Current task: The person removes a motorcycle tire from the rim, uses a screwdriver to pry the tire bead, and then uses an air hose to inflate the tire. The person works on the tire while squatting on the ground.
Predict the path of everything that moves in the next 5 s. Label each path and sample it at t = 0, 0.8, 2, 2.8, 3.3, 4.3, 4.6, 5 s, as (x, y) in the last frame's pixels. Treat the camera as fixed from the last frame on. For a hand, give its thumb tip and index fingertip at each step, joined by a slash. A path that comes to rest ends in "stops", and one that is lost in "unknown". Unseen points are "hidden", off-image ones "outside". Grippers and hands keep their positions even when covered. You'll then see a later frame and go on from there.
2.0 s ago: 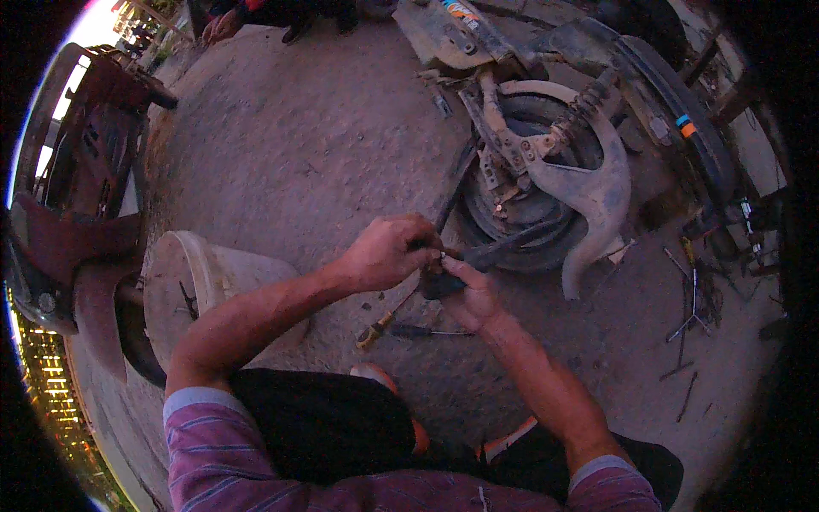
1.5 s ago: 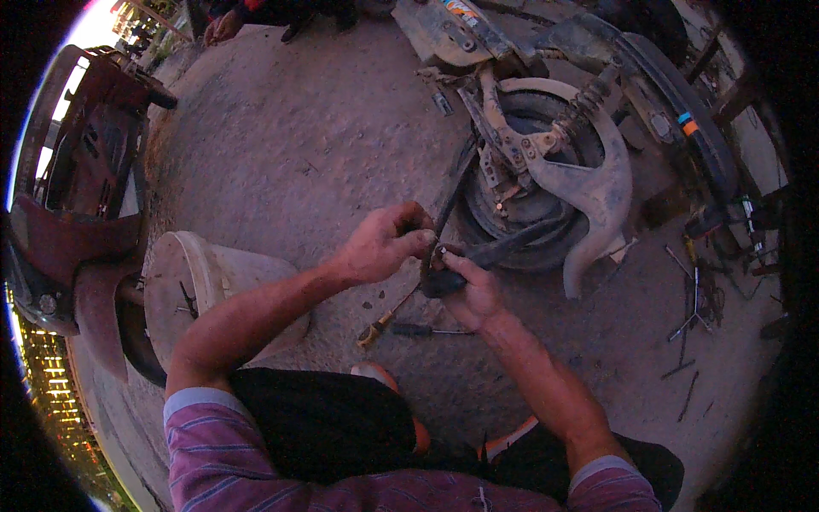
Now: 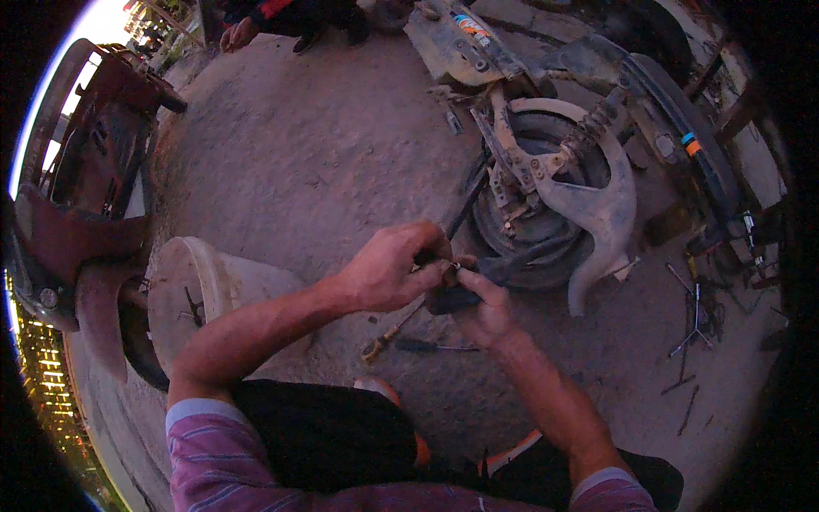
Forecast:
black rubber inner tube: (471, 282) (467, 280) (498, 280) (469, 282) (458, 270) (481, 260) stops
small metal valve core tool: (445, 264) hidden hidden hidden (429, 256) (442, 228) (445, 233) (446, 235)
left hand: (438, 269)/(437, 257) (440, 273)/(439, 258) (437, 304)/(442, 298) (417, 261)/(417, 247) (423, 262)/(420, 241) (423, 225)/(433, 221) (429, 235)/(431, 221) (430, 241)/(432, 227)
right hand: (466, 271)/(450, 262) (460, 274)/(448, 261) (499, 252)/(492, 248) (475, 257)/(472, 259) (462, 249)/(456, 241) (474, 244)/(462, 235) (471, 243)/(459, 234) (462, 250)/(452, 241)

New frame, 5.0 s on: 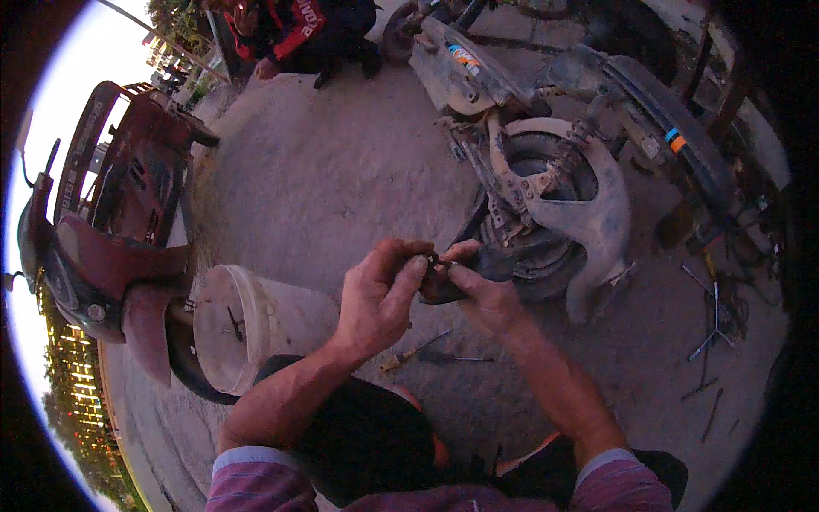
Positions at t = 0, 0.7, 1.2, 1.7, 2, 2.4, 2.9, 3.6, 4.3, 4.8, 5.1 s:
small metal valve core tool: (430, 259) (432, 262) (429, 269) (423, 271) (427, 272) (428, 270) (429, 269) (433, 275) hidden hidden hidden
left hand: (416, 264)/(419, 252) (436, 277)/(432, 261) (421, 281)/(427, 268) (409, 281)/(417, 268) (416, 285)/(426, 272) (426, 283)/(428, 268) (427, 286)/(429, 268) (430, 289)/(436, 267) (432, 281)/(439, 261) stops
right hand: (451, 269)/(444, 262) (459, 273)/(459, 258) (441, 272)/(431, 271) (434, 276)/(429, 272) (437, 273)/(430, 269) (449, 278)/(442, 272) (454, 273)/(445, 264) stops

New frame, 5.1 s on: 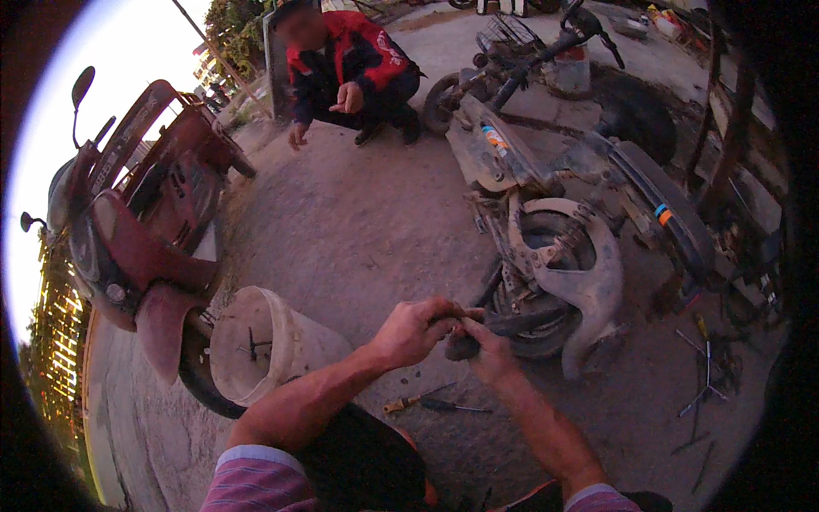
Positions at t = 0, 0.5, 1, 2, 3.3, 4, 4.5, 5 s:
black rubber inner tube: (484, 330) (489, 328) (550, 315) (587, 337) (590, 327) (486, 320) (482, 336) (481, 369)
left hand: (451, 323)/(454, 312) (453, 324)/(456, 312) (438, 324)/(445, 314) (435, 311)/(433, 308) (438, 311)/(440, 319) (444, 317)/(448, 325) (450, 322)/(439, 323) (450, 366)/(441, 357)
right hand: (467, 324)/(463, 318) (472, 321)/(466, 315) (457, 323)/(448, 325) (435, 312)/(428, 317) (451, 321)/(448, 318) (465, 325)/(461, 325) (466, 342)/(459, 338) (490, 370)/(491, 375)

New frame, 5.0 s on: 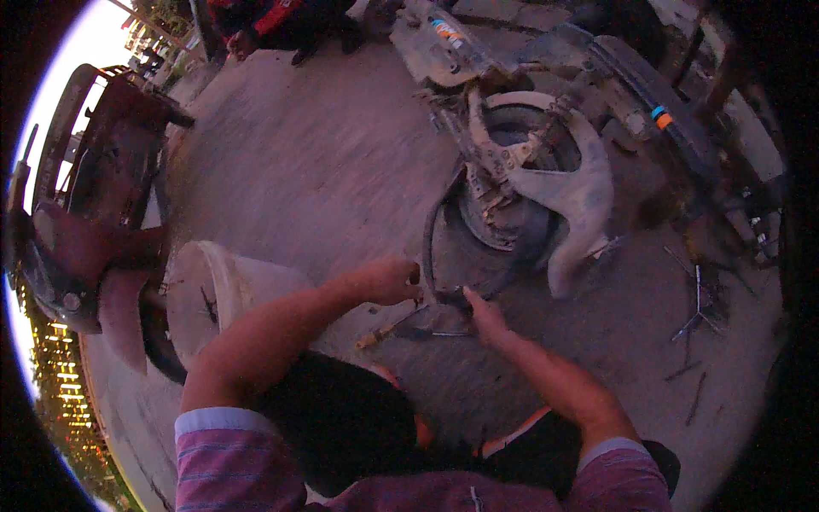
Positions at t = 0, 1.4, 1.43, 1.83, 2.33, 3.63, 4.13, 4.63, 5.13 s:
black rubber inner tube: (454, 294) (464, 287) (464, 286) (478, 269) (453, 249) (470, 250) stops
left hand: (419, 292)/(407, 282) (452, 178)/(447, 173) (450, 175)/(443, 168) (458, 163)/(451, 159) (439, 181)/(432, 171) (254, 359)/(262, 348) unknown
right hand: (465, 289)/(466, 294) (514, 276)/(514, 278) (513, 275)/(515, 277) (529, 249)/(537, 266) (444, 344)/(456, 337) (411, 462)/(401, 452) unknown

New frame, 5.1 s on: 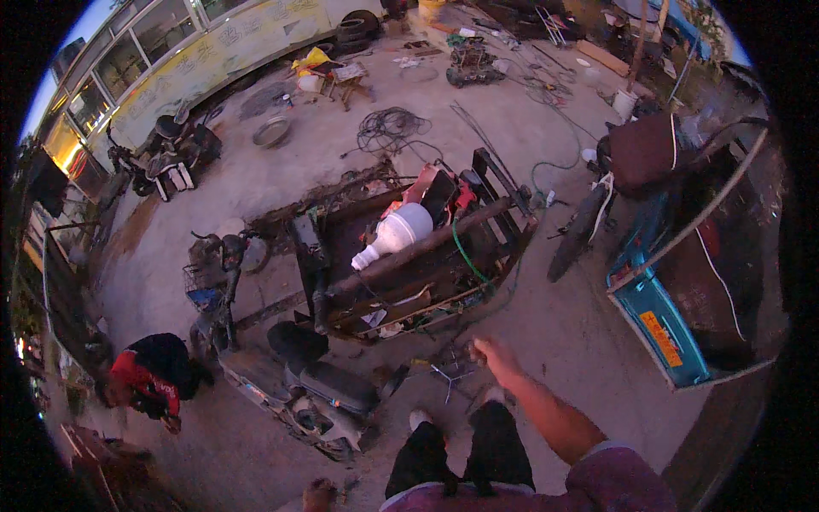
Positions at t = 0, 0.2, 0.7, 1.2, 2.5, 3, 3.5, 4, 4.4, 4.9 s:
red tire inflator with gauge and air hose: (463, 195) (463, 195) (470, 186) (483, 153) (568, 299) (451, 433) (406, 480) outside (360, 500) (429, 478)
left hand: (332, 468)/(336, 463) (354, 470)/(362, 465) (426, 479)/(426, 475) (456, 484)/(452, 479) (419, 502)/outside outside outside outside outside (352, 497)/(353, 495)
right hand: (476, 344)/(473, 347) (473, 265)/(475, 263) (456, 228)/(455, 235) (483, 142)/(471, 144) (579, 268)/(572, 275) (478, 426)/(477, 424) (420, 485)/(419, 479) outside outside/(393, 510) (450, 484)/(454, 477)

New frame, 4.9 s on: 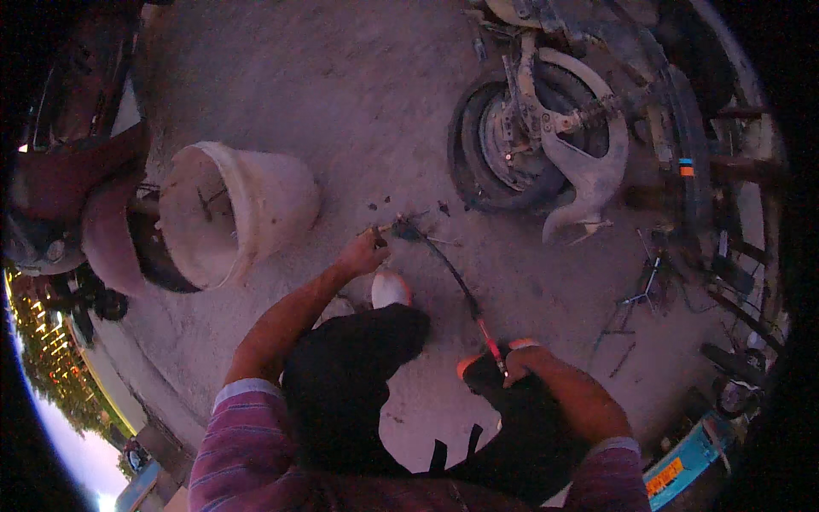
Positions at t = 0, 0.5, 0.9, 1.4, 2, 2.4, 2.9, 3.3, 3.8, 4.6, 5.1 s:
black rubber inner tube: (473, 195) (475, 193) (481, 201) (488, 209) (480, 213) (483, 211) (488, 211) (507, 212) (508, 213) (501, 204) (503, 203)
red tire inflator with gauge and air hose: (488, 338) (510, 276) (510, 276) (499, 289) (483, 273) (477, 268) (473, 259) (467, 257) stops
left hand: (386, 251)/(383, 245) (413, 216)/(405, 205) (412, 226)/(404, 219) (411, 204)/(406, 191) (410, 151)/(409, 141) (411, 155)/(413, 147) (441, 193)/(441, 180) (458, 210)/(454, 196) (460, 209)/(460, 197) (466, 212)/(461, 199) (472, 212)/(466, 204)
right hand: (506, 383)/(511, 375) (475, 185)/(464, 193) (495, 196)/(487, 192) (487, 202)/(484, 193) (483, 201)/(478, 194) (485, 202)/(485, 193) (489, 202)/(492, 194) stops

